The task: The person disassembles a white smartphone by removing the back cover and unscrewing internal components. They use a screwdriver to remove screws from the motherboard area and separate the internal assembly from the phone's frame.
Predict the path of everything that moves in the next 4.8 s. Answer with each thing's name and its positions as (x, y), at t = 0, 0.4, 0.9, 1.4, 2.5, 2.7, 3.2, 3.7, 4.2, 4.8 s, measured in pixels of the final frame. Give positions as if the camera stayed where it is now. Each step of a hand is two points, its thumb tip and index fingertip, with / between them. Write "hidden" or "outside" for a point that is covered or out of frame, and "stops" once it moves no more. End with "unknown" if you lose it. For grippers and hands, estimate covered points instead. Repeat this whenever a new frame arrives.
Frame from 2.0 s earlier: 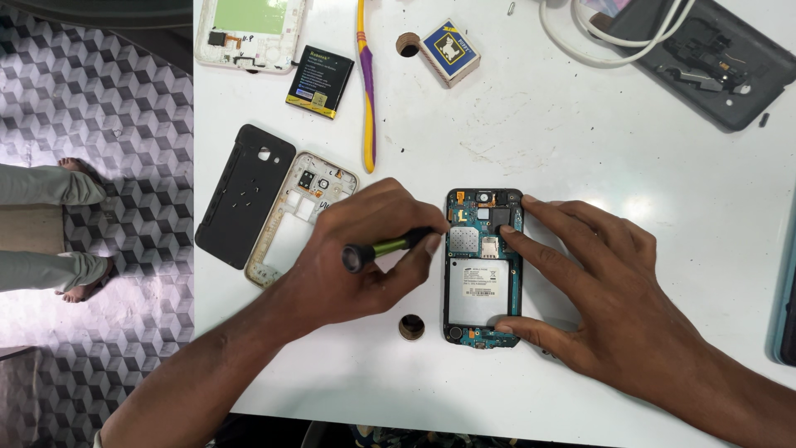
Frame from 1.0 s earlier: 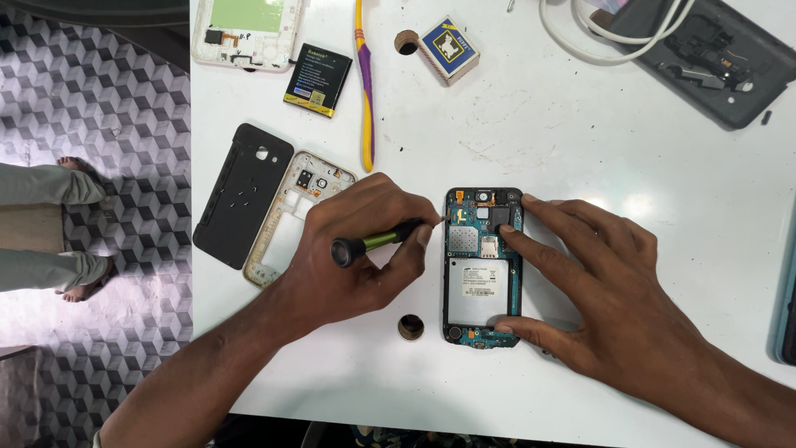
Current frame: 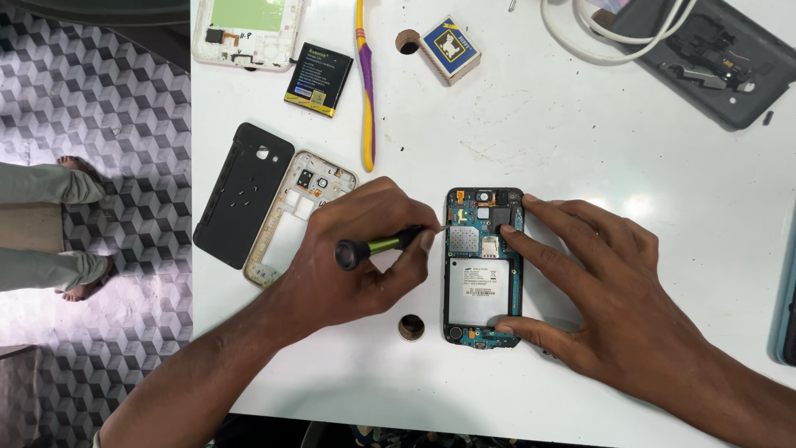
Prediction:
green and black screwdriver: (391, 241) (387, 226) (543, 323) (633, 249) (633, 260) (628, 257) (632, 264) (543, 278) (470, 339) (447, 280)
left hand: (428, 239)/(432, 230) (418, 221)/(430, 192) (539, 403)/(568, 336) (387, 403)/(405, 381) (381, 372)/(392, 355) (382, 372)/(392, 356) (387, 381)/(395, 367) (397, 428)/(406, 416) (449, 345)/(465, 349) (480, 282)/(487, 253)
right hand: (510, 340)/(510, 238) (509, 336)/(510, 235) outside/(463, 355) (581, 303)/(558, 285) (590, 309)/(563, 292) (587, 307)/(560, 290) (591, 314)/(563, 295) (529, 339)/(509, 307) (475, 415)/(457, 361) (520, 313)/(533, 250)

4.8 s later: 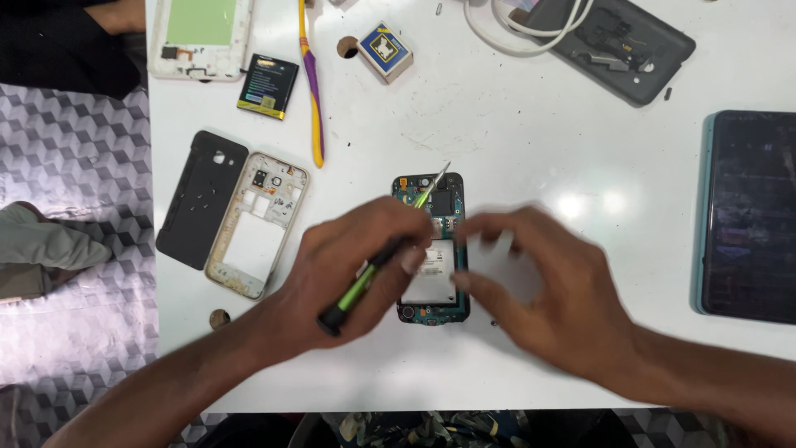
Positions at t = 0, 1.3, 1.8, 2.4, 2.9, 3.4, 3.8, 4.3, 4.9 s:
green and black screwdriver: (383, 255) (372, 249) (368, 247) (386, 246) (391, 244) (392, 263) (396, 254) (395, 263) (391, 273)
left hand: (414, 255)/(417, 227) (397, 245)/(387, 205) (394, 245)/(383, 201) (409, 250)/(421, 216) (415, 252)/(423, 212) (416, 264)/(427, 227) (419, 261)/(430, 223) (419, 260)/(429, 225) (414, 272)/(424, 245)
right hand: (459, 285)/(468, 227) (447, 356)/(457, 188) (447, 354)/(456, 188) (443, 355)/(467, 177) (449, 356)/(465, 181) stops

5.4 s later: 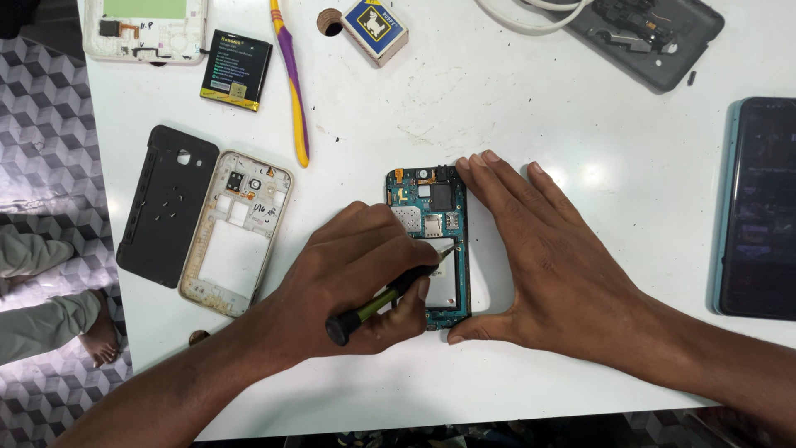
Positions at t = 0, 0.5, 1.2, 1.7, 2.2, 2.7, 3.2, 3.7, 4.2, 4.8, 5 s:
green and black screwdriver: (389, 291) (391, 282) (382, 281) (379, 283) (379, 273) (377, 292) (375, 290) (374, 292) (366, 277) (368, 274) (360, 269)
left hand: (417, 281)/(430, 258) (420, 275)/(433, 248) (406, 272)/(426, 245) (406, 279)/(425, 249) (402, 267)/(419, 242) (408, 277)/(422, 250) (408, 277)/(417, 257) (414, 280)/(419, 252) (398, 258)/(404, 240) (402, 252)/(404, 237) (393, 246)/(399, 233)

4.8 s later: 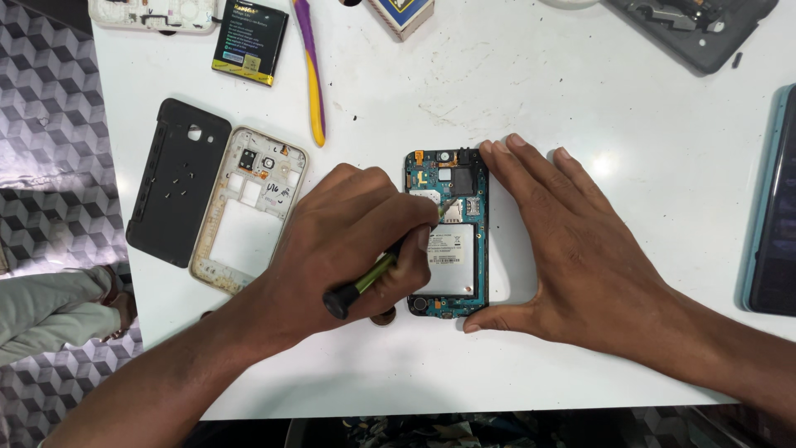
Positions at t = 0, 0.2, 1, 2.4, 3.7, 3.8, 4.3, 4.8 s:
green and black screwdriver: (387, 259) (379, 253) (376, 276) (381, 285) (375, 173) (353, 169) (343, 197) (340, 201)
left hand: (423, 236)/(426, 220) (414, 230)/(421, 216) (408, 255)/(411, 237) (422, 272)/(411, 252) (418, 199)/(410, 142) (397, 172)/(395, 128) (406, 195)/(398, 177) (384, 198)/(394, 183)
right hand: (471, 342)/(495, 154) (471, 341)/(498, 154) (470, 342)/(496, 156) (473, 339)/(497, 156) (477, 335)/(482, 168) (477, 334)/(461, 188) (477, 333)/(456, 197) (477, 337)/(455, 196)

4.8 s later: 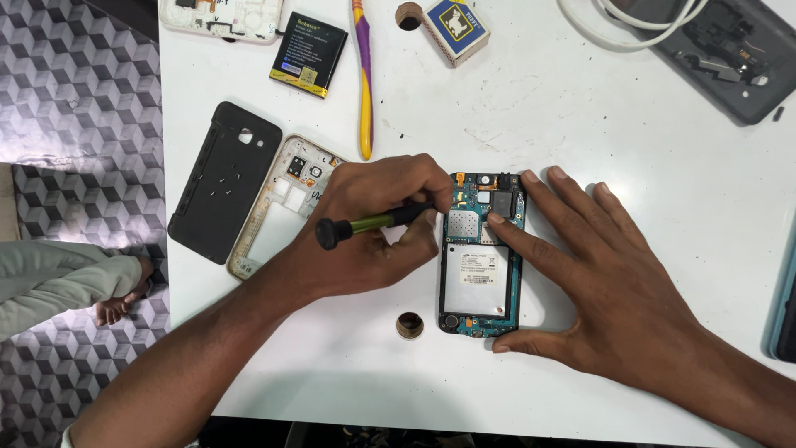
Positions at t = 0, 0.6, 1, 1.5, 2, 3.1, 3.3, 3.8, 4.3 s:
left hand: (427, 219)/(440, 207) (437, 226)/(439, 210) stops

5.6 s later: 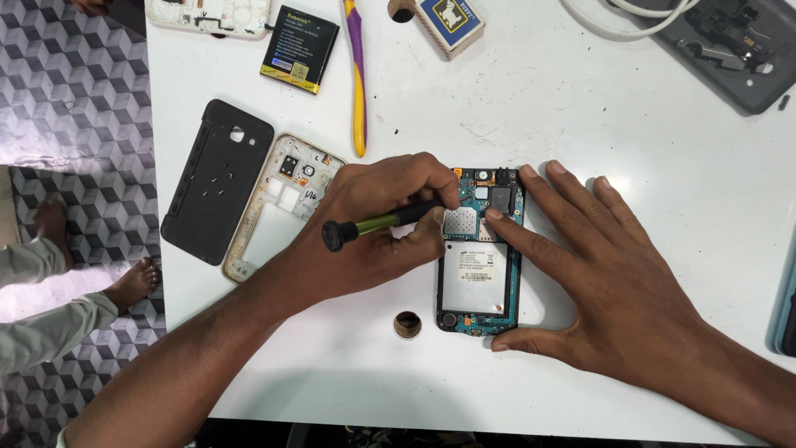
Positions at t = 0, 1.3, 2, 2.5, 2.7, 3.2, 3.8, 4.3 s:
green and black screwdriver: (391, 219) (389, 212) (387, 213) (386, 212) (387, 212) (384, 210) (385, 211) (377, 204)
left hand: (441, 219)/(446, 202) (445, 213)/(444, 199) (444, 211)/(443, 196) (447, 210)/(446, 196) (448, 210)/(444, 193) (443, 206)/(442, 192) (442, 209)/(441, 195) (427, 197)/(431, 182)

